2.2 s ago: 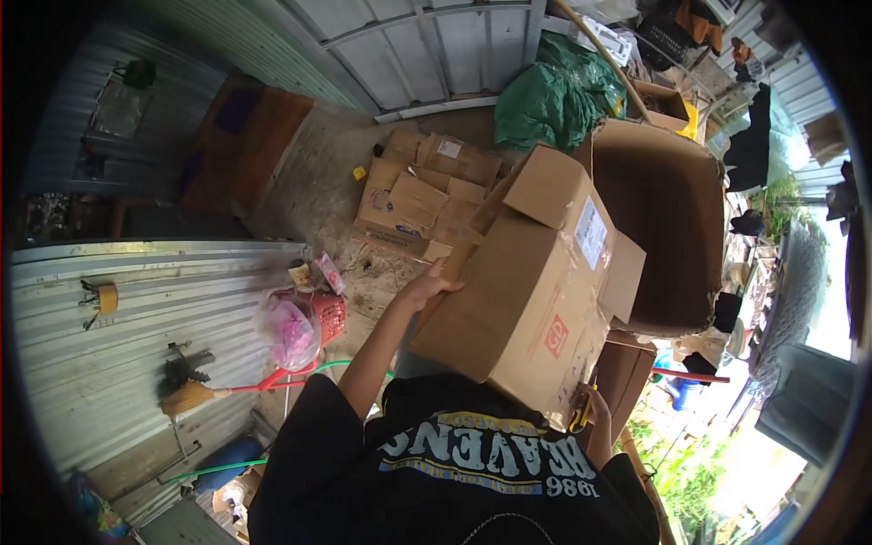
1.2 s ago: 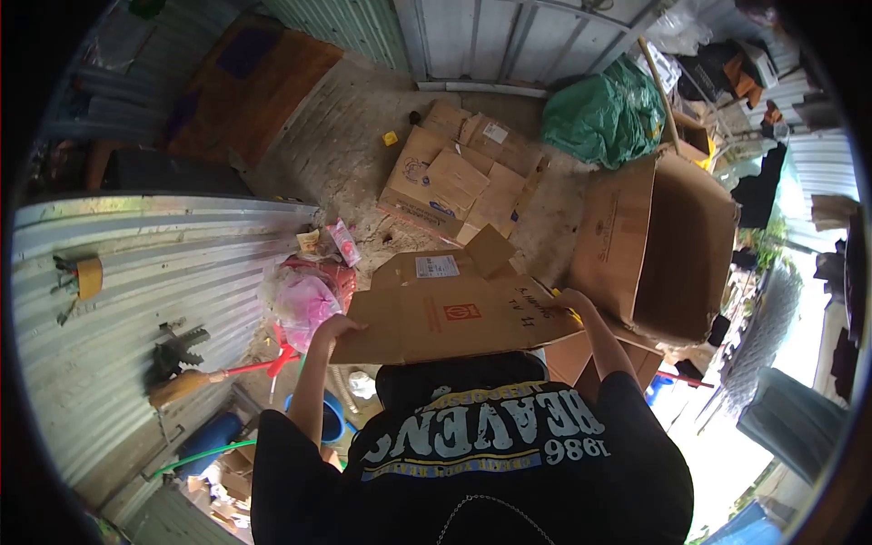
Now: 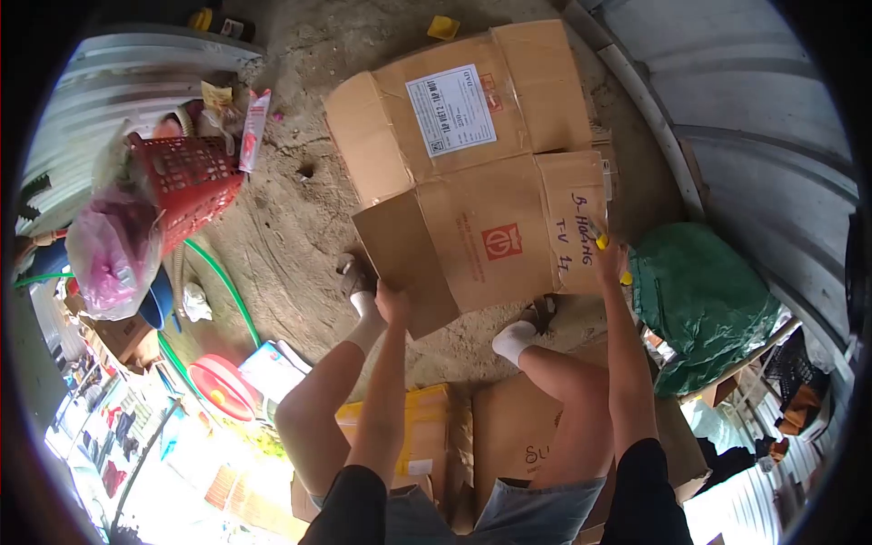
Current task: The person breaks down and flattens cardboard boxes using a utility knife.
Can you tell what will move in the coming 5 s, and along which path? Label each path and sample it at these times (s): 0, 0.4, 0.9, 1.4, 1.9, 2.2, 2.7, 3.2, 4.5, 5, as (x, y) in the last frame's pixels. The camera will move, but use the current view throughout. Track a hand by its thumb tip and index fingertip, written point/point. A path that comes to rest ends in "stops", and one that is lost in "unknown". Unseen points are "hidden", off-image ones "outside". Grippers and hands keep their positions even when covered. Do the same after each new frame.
brown cardboard box with red logo and white label: (477, 184) (477, 166) (477, 166) (477, 166) (477, 166) (477, 166) (477, 166) (477, 166) (477, 166) hidden
yellow utility knife: (606, 248) (597, 284) (574, 508) outside (609, 525) (657, 497) (675, 516) outside hidden (299, 536)
left hand: (409, 286)/(389, 278) (420, 328)/(383, 296) (215, 452)/(209, 430) (200, 427)/(204, 426) (214, 397)/(221, 389) unknown
right hand: (590, 244)/(608, 238) (602, 287)/(612, 275) (561, 503)/(579, 494) outside (600, 535)/(602, 527) (652, 508)/(643, 505) (671, 522)/(655, 523) outside unknown

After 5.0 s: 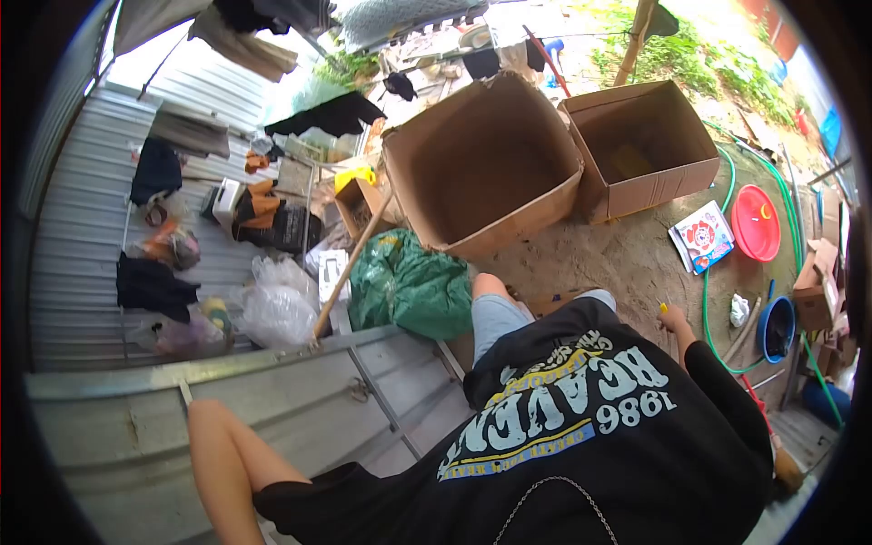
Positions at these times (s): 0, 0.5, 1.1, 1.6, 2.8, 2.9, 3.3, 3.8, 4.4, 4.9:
yellow utility knife: (664, 309) (627, 304) (657, 260) (677, 154) (701, 96) (715, 88) (735, 113) (743, 109) (721, 89) (731, 58)
pink and brown Futurebook box: hidden hidden hidden hidden (678, 87) (691, 84) (696, 91) (671, 75) (695, 65) (701, 73)
right hand: (657, 318)/(660, 322) (627, 296)/(631, 298) (650, 265)/(654, 267) (682, 159)/(682, 158) (702, 105)/(698, 96) (711, 98)/(707, 89) (718, 113)/(723, 106) (721, 107)/(724, 102) (717, 93)/(711, 67) (722, 58)/(715, 53)

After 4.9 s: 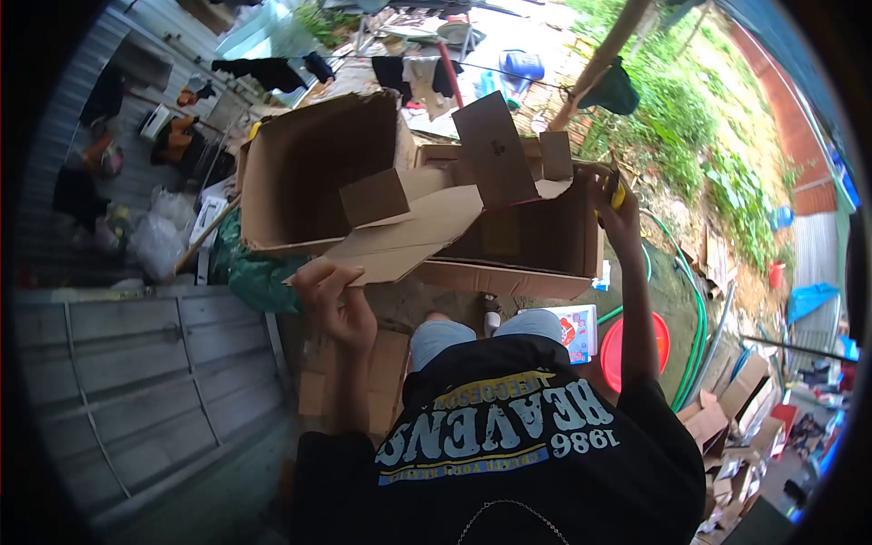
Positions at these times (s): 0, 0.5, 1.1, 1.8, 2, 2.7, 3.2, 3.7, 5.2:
yellow utility knife: (616, 191) (352, 297) (220, 336) (217, 364) (247, 362) (308, 382) (322, 357) (319, 364) (340, 346)
pink and brown Futurebook box: (436, 211) (310, 363) (242, 403) (265, 378) (297, 377) (345, 387) (352, 370) (358, 370) (350, 374)
left hand: (353, 270)/(348, 268) (241, 465)/(234, 469) (258, 481)/(227, 445) (292, 407)/(287, 412) (322, 401)/(320, 410) (367, 394)/(369, 394) (366, 383)/(374, 382) (372, 412)/(374, 417) (363, 363)/(358, 367)
right hand: (589, 184)/(585, 169) (350, 320)/(332, 304) (226, 356)/(215, 337) (222, 367)/(207, 365) (253, 366)/(243, 366) (310, 380)/(305, 387) (324, 357)/(319, 359) (323, 368)/(318, 362) (343, 346)/(340, 349)

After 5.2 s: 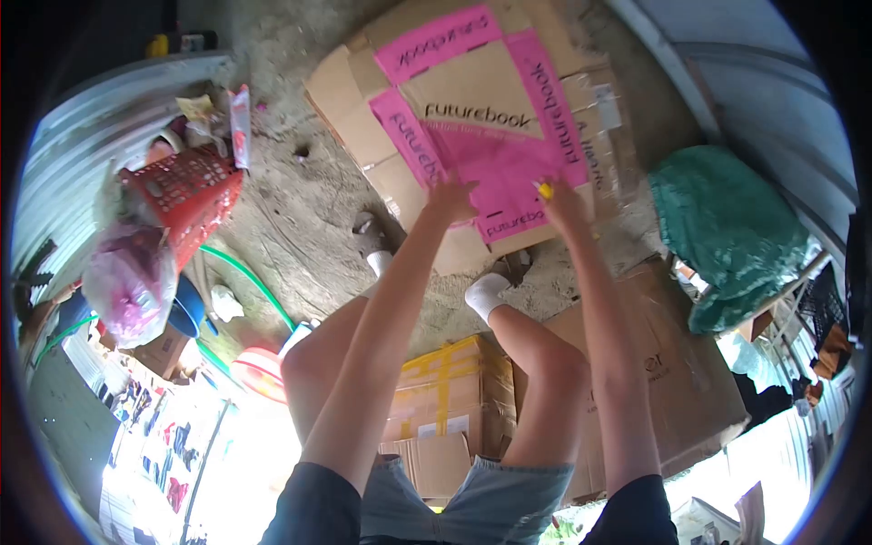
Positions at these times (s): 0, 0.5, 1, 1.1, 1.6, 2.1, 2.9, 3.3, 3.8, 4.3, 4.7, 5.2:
yellow utility knife: (545, 189) (512, 492) (493, 518) (432, 504) (349, 496) (315, 491) (259, 491) (220, 469) (203, 448) (279, 366) (296, 332) (288, 398)
pink and brown Futurebook box: (484, 129) (507, 139) stops
colorful fishing game box: (318, 351) (318, 351) (318, 351) (318, 351) (318, 351) (318, 351) (318, 351) (318, 351) (318, 351) (318, 351) (321, 352) (290, 399)
left hand: (472, 216)/(477, 180) (292, 403)/(291, 382) (191, 381)/(191, 377) (151, 350)/(152, 346) (316, 459)/(316, 442) (420, 543)/(421, 537) (485, 494)/(488, 485) (427, 501)/(431, 493) (394, 493)/(404, 486) (373, 481)/(377, 481) (381, 475)/(386, 476) (376, 477)/(384, 477)
right hand: (539, 199)/(541, 177) (519, 505)/(530, 484) (480, 515)/(487, 514) (419, 502)/(422, 500) (340, 497)/(340, 490) (313, 493)/(313, 487) (266, 494)/(262, 489) (230, 473)/(224, 468) (217, 453)/(218, 448) (287, 369)/(287, 365) (306, 336)/(306, 333) (290, 401)/(290, 397)

